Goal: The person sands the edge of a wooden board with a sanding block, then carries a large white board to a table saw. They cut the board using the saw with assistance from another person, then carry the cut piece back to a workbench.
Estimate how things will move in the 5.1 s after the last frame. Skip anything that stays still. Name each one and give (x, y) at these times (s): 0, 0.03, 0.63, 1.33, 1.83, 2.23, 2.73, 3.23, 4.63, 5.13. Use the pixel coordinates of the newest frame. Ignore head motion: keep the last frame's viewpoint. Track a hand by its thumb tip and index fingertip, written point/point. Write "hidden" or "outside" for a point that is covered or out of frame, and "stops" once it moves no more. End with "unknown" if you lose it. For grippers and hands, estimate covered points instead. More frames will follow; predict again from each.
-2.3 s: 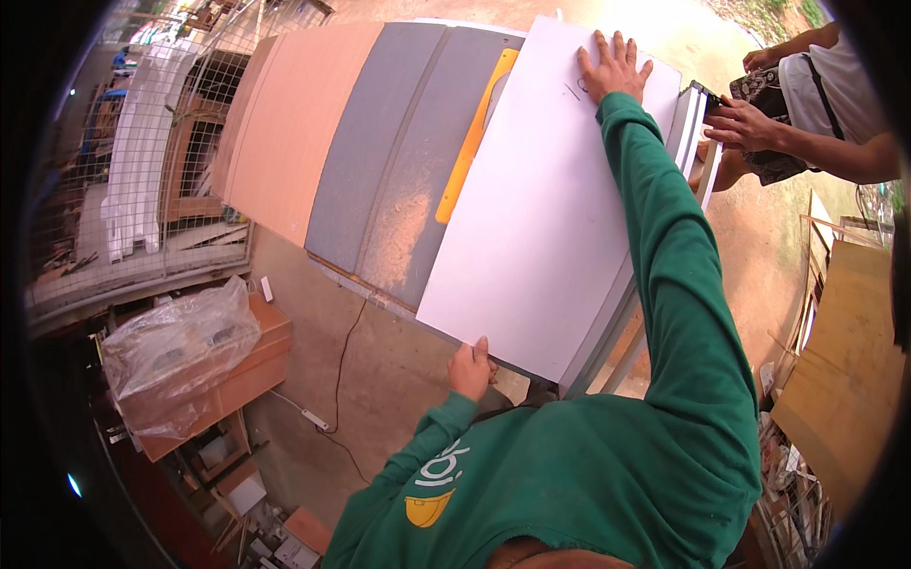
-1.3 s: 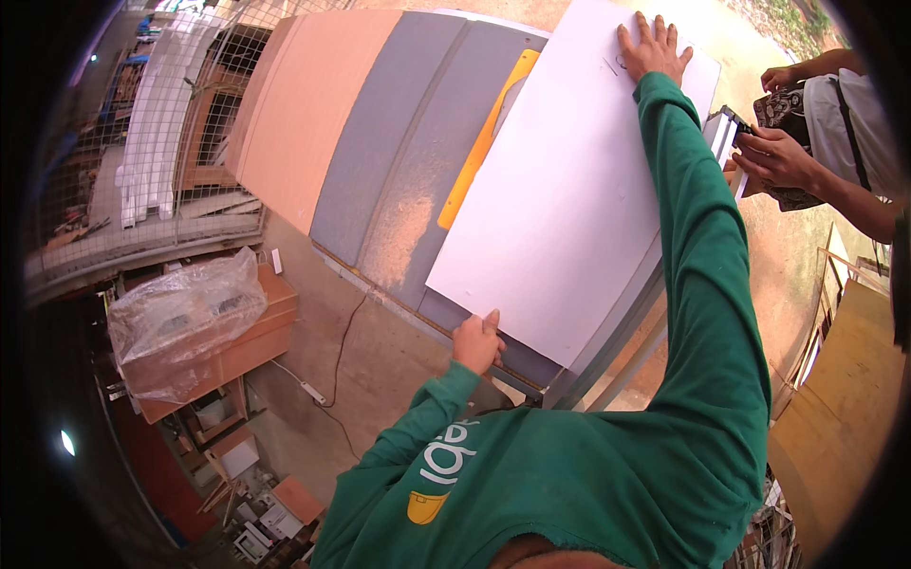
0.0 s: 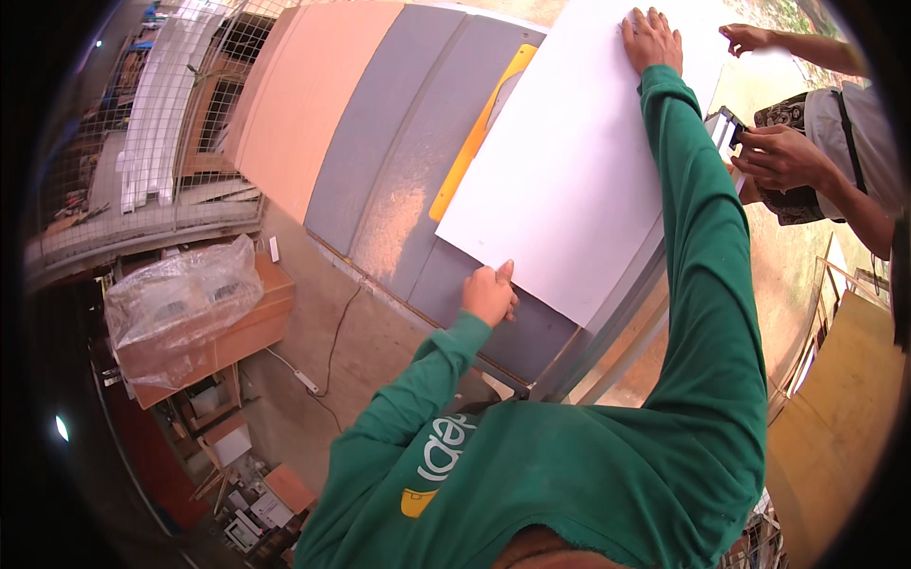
white board marked 101: (576, 149) (578, 148) (581, 140) (591, 114) (596, 90) (614, 56) (634, 25) (664, 25) (500, 299) (404, 383)
left hand: (512, 261)/(507, 292) (512, 260)/(508, 291) (522, 235)/(522, 265) (539, 212)/(538, 237) (554, 185)/(557, 211) (580, 135)/(583, 157) (602, 91)/(607, 112) (627, 82)/(611, 95) (387, 401)/(382, 357) (372, 447)/(370, 426)
right hand: (627, 24)/(640, 8) (626, 25)/(639, 8) (622, 34)/(631, 17) (612, 43)/(617, 25) unknown

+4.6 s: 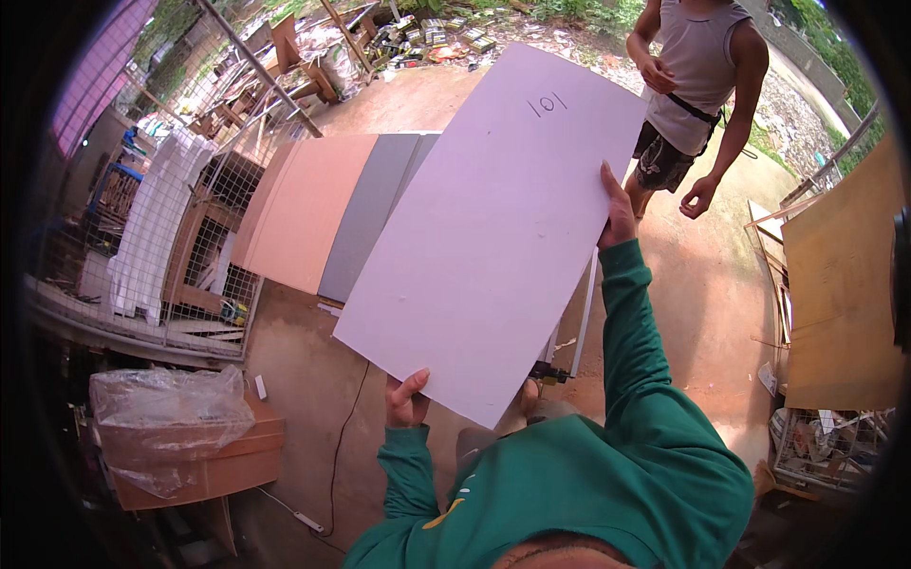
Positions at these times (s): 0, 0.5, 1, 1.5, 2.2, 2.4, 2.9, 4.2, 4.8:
white board marked 101: (484, 228) (423, 427) (451, 412) (459, 401) (470, 375) (468, 367) (474, 342) (492, 279) (496, 268)
left hand: (419, 375)/(407, 344) (402, 529)/(394, 511) (433, 518)/(430, 501) (437, 505)/(433, 496) (443, 481)/(438, 474) (445, 472)/(439, 466) (454, 449)/(447, 443) (473, 381)/(463, 380) (477, 371)/(477, 387)
right hand: (606, 168)/(580, 162) (474, 395)/(471, 389) (458, 368)/(481, 328) (470, 321)/(494, 273) unknown

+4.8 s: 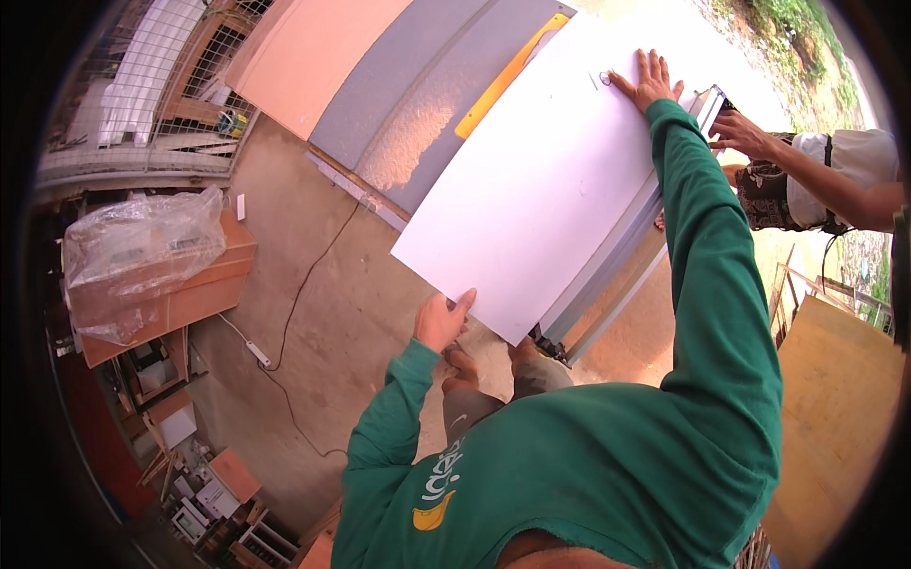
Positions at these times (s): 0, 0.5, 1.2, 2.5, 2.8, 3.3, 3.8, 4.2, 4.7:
white board marked 101: (541, 182) (550, 170) (566, 139) (619, 86) (626, 68) (637, 41) (652, 37) (670, 26) (661, 30)
left hand: (469, 294)/(462, 309) (469, 283)/(460, 304) (496, 247)/(480, 266) (566, 157)/(551, 173) (580, 136)/(566, 151) (599, 110)/(589, 122) (617, 79)/(614, 96) (643, 73)/(638, 90) (376, 234)/(387, 241)

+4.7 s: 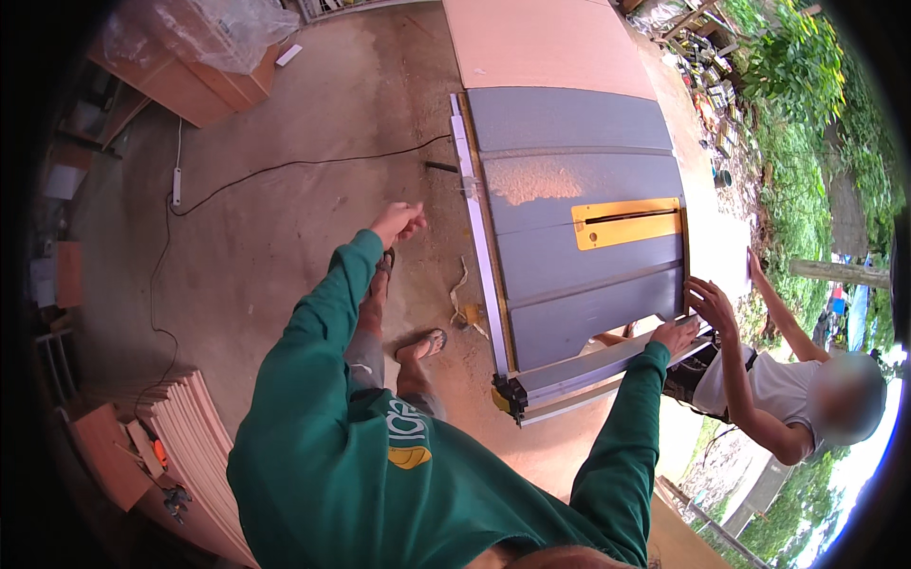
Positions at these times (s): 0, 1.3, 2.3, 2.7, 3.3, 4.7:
white board marked 101: (719, 263) (719, 263) (719, 263) (688, 433) (527, 296) (54, 303)
left hand: (426, 205)/(426, 218) (317, 240)/(319, 241) (723, 425)/(719, 398) (675, 486)/(682, 474) (229, 462)/(242, 443) unknown
right hand: (673, 321)/(696, 318) (621, 394)/(633, 400) (499, 472)/(494, 466) (490, 504)/(484, 495) (495, 480)/(504, 441) (66, 260)/(67, 246)

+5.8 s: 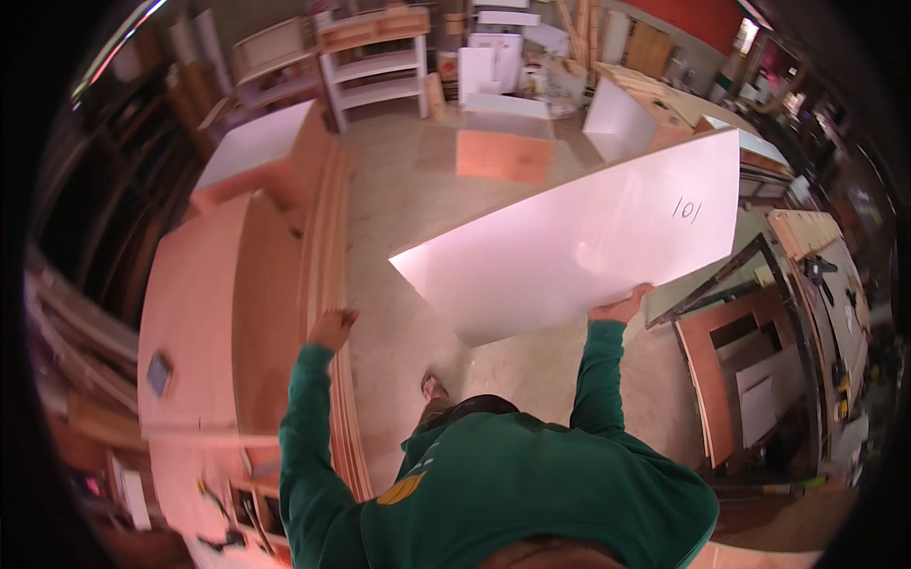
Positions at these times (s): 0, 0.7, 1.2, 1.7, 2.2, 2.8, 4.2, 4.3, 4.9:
white board marked 101: (576, 242) (516, 131) (476, 68) (489, 125) (504, 143) stops
left hand: (359, 313)/(353, 315) (422, 132)/(431, 137) (390, 87)/(400, 93) (438, 109)/(431, 117) (462, 133)/(451, 135) (462, 136)/(450, 136) (457, 146)/(451, 135) (455, 149)/(450, 135) (452, 148)/(445, 141)
right hand: (654, 287)/(631, 265) (570, 189)/(559, 177) (569, 73)/(571, 79) (550, 142)/(558, 147) (557, 155)/(566, 161) (554, 156)/(561, 160) (558, 160)/(561, 156) (553, 162)/(558, 158) (550, 161)/(556, 157)

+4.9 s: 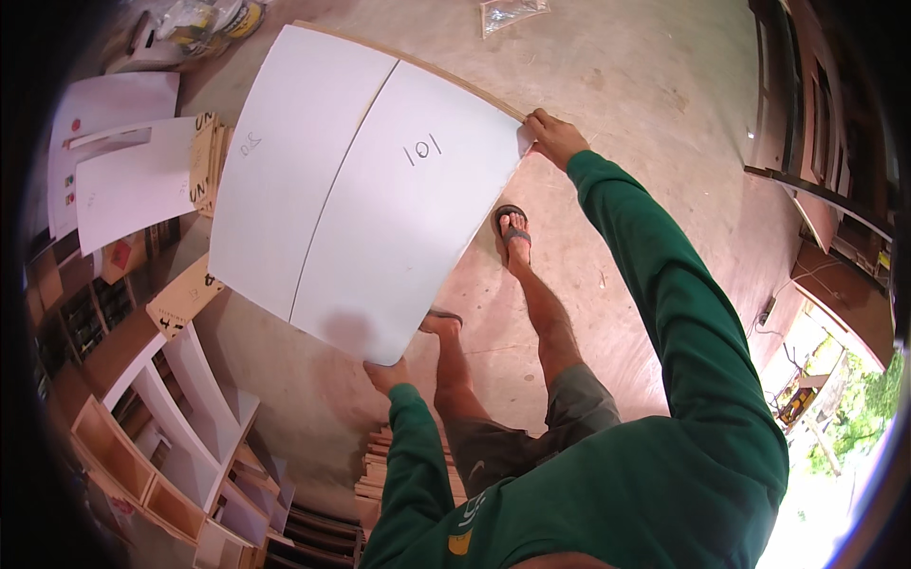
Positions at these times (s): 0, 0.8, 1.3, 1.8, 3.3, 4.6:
white board marked 101: (399, 206) (398, 219) (397, 218) (405, 226) (412, 229) (406, 224)
left hand: (396, 350)/(372, 357) (401, 352)/(379, 359) (403, 348)/(379, 353) (357, 325)/(343, 326) (414, 354)/(396, 355) (408, 352)/(393, 354)
right hand: (529, 148)/(529, 123) (539, 142)/(535, 119) (544, 139)/(538, 116) (558, 110)/(548, 90) (558, 131)/(545, 104) (550, 135)/(545, 104)

